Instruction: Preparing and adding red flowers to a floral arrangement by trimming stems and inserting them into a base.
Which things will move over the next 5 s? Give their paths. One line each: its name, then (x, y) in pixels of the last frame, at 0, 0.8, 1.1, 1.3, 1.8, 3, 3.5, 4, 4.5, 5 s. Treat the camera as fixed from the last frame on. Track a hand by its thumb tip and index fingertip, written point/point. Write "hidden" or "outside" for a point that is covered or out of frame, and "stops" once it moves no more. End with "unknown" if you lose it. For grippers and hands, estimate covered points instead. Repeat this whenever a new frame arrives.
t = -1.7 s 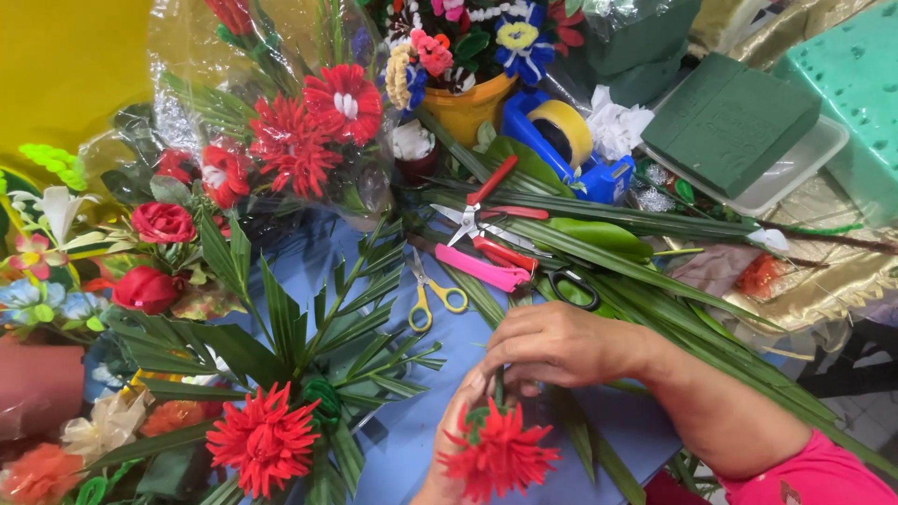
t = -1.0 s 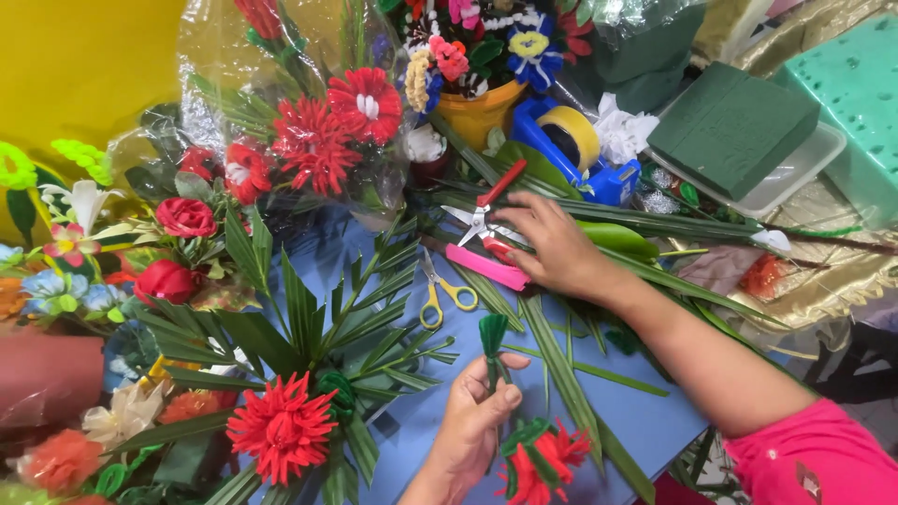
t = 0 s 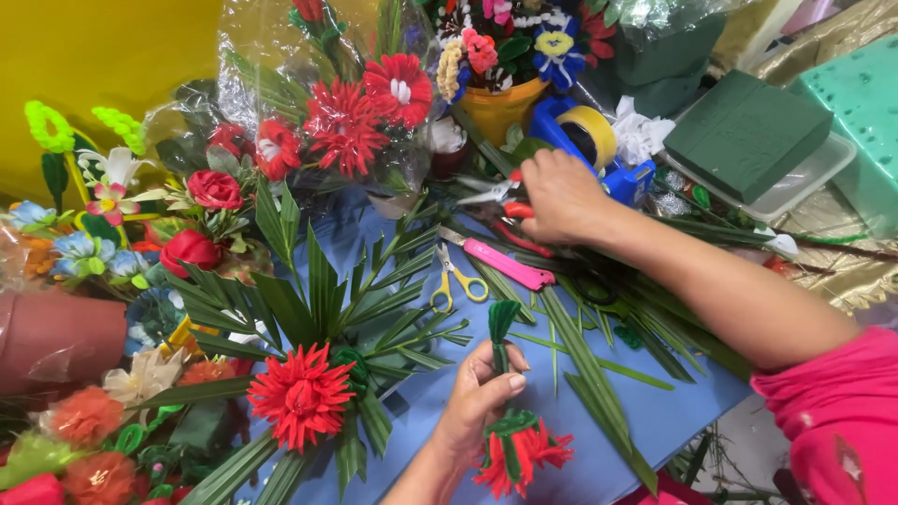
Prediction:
spiky red pipe-cleaner flower: (521, 452) (519, 455) (526, 475) (531, 483) (540, 479) (535, 466) (533, 469) (530, 466) stops
red-handled pruning shears: (514, 196) (609, 364) (595, 369) (594, 382) (595, 386) (596, 401) (582, 399) stops
green pipe-cleaner stem piece: (501, 323) (509, 322) (532, 334) (547, 345) (552, 343) (549, 337) (548, 336) (545, 337) (546, 342) (550, 343)
left hand: (521, 381)/(521, 369) (520, 382)/(537, 326) (538, 405)/(553, 366) (550, 423)/(564, 379) (553, 419)/(576, 377) (545, 414)/(578, 380) (542, 413)/(564, 388) (541, 413)/(570, 398) (532, 414)/(551, 397) (533, 413)/(527, 413)
right hand: (523, 222)/(533, 183) (624, 388)/(619, 388) (617, 391)/(604, 399) (617, 402)/(594, 413) (622, 412)/(591, 420) (610, 425)/(600, 442) (595, 425)/(577, 442) (596, 430)/(574, 445) (592, 429)/(579, 440) (580, 427)/(573, 438)

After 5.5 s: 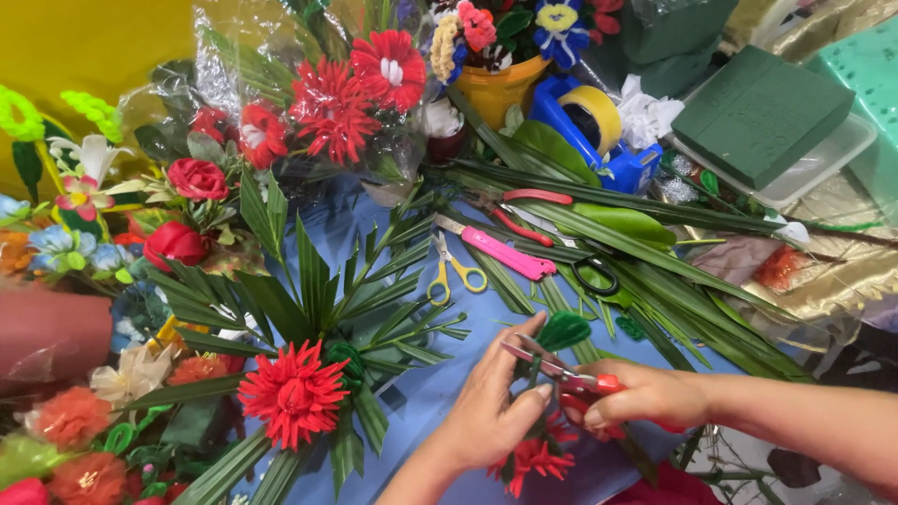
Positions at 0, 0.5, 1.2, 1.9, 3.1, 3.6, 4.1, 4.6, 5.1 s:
spiky red pipe-cleaner flower: (535, 454) (562, 420) (548, 438) (546, 422) (546, 424) (525, 391) (456, 364) (508, 350) (530, 358)
red-handled pruning shears: (578, 384) (615, 400) (605, 383) (581, 311) (482, 231) stops
green pipe-cleaner stem piece: (560, 334) (586, 366) (570, 350) (617, 216) (740, 358) stops
left hand: (542, 391)/(546, 335) (553, 377)/(556, 371) (544, 370)/(549, 388) (521, 358)/(540, 345) (513, 355)/(524, 322) (512, 355)/(514, 320) (515, 349)/(508, 327) (504, 372)/(495, 366) (472, 367)/(482, 347)
right hand: (587, 425)/(588, 427) (591, 393)/(589, 382) (578, 393)/(558, 370) (568, 337)/(572, 302) (510, 206)/(524, 197) (598, 253)/(598, 237) (624, 318)/(610, 278) (502, 370)/(490, 357) (566, 363)/(492, 335)

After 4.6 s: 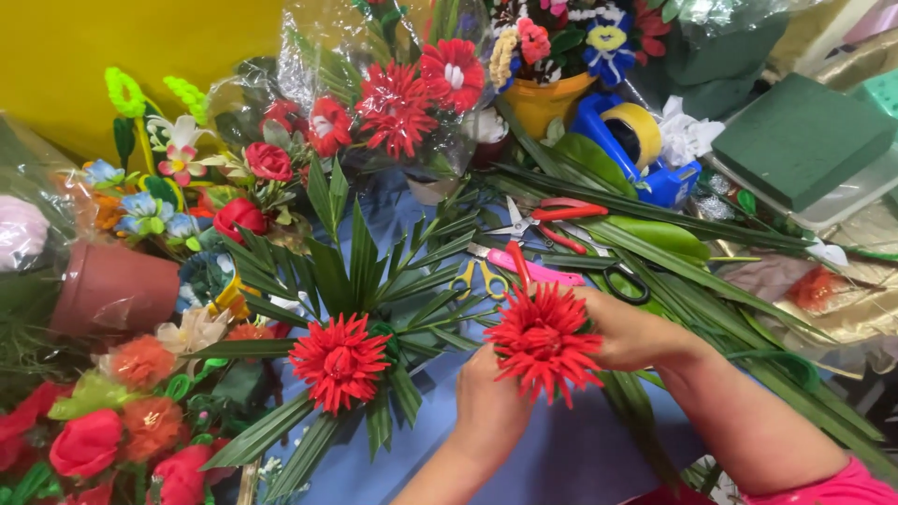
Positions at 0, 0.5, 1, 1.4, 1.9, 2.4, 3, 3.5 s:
spiky red pipe-cleaner flower: (543, 342) (567, 348) (486, 286) (424, 298) (419, 297) (418, 290) (430, 281) (425, 275)
left hand: (535, 366)/(527, 360) (506, 356)/(518, 338) (398, 369)/(394, 320) (314, 400)/(331, 338) (352, 363)/(353, 323) (354, 353)/(341, 307) (397, 353)/(369, 314) (397, 357)/(373, 314)
right hand: (541, 355)/(528, 344) (609, 346)/(534, 321) (508, 282)/(461, 258) (434, 283)/(416, 268) (424, 273)/(405, 265) (431, 264)/(424, 255) (429, 317)/(423, 266) (425, 295)/(420, 268)

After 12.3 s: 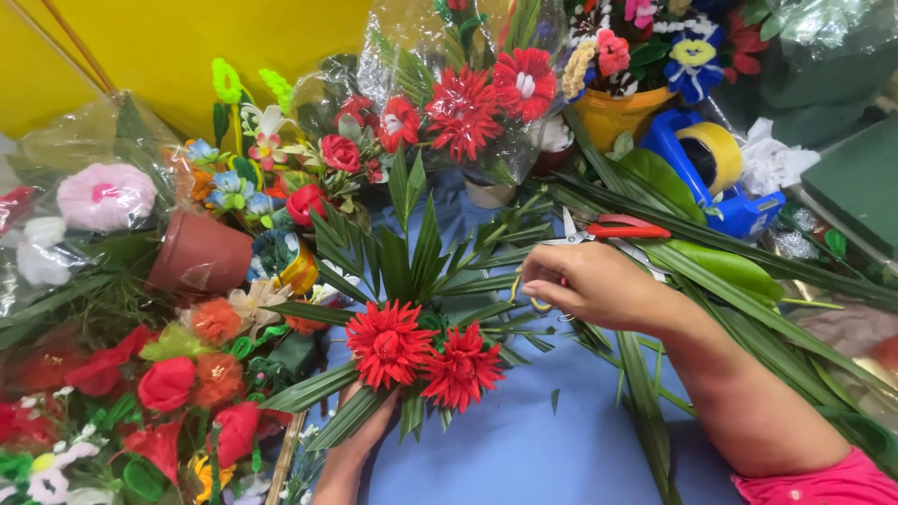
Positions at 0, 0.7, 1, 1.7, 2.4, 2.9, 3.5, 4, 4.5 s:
bunch of red and pale pink pipe-cleaner flowers: (152, 446) (152, 446) (152, 446) (132, 451) (66, 462) (154, 430) (208, 423) (35, 467) (109, 420)
right hand: (533, 289)/(532, 282) (557, 309)/(555, 288) (565, 299)/(562, 288) (574, 300)/(569, 283) (574, 302)/(567, 282) (571, 304)/(566, 285) (571, 305)/(561, 281) stops

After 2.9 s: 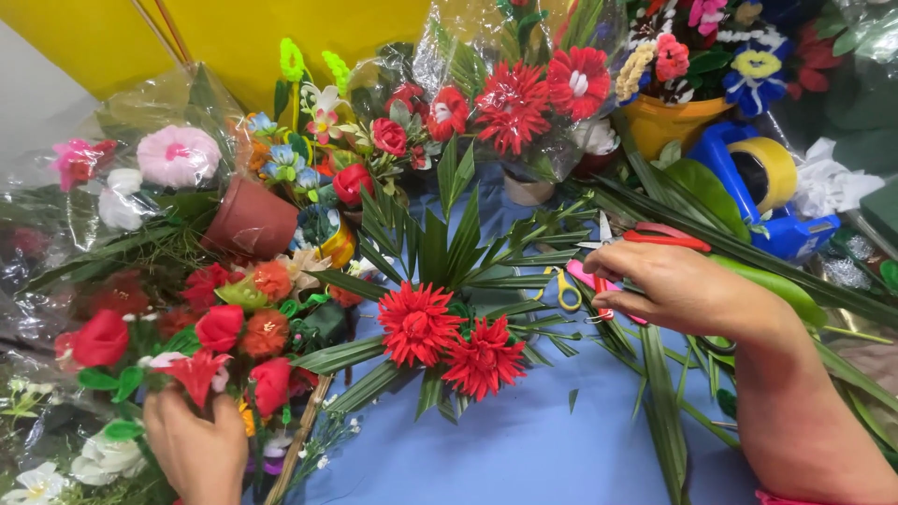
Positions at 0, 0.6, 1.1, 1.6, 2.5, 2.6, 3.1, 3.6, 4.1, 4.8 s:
bunch of red and pale pink pipe-cleaner flowers: (194, 372) (242, 371) (91, 389) (157, 357) (113, 361) (126, 357) (121, 361) (123, 350) (132, 333) (114, 334)
left hand: (218, 398)/(190, 393) (254, 390)/(202, 373) (131, 394)/(120, 414) (218, 353)/(169, 393) (140, 389)/(88, 381) (147, 386)/(118, 373) (223, 398)/(141, 391) (212, 393)/(166, 361) (219, 371)/(178, 364) (177, 359)/(156, 350)

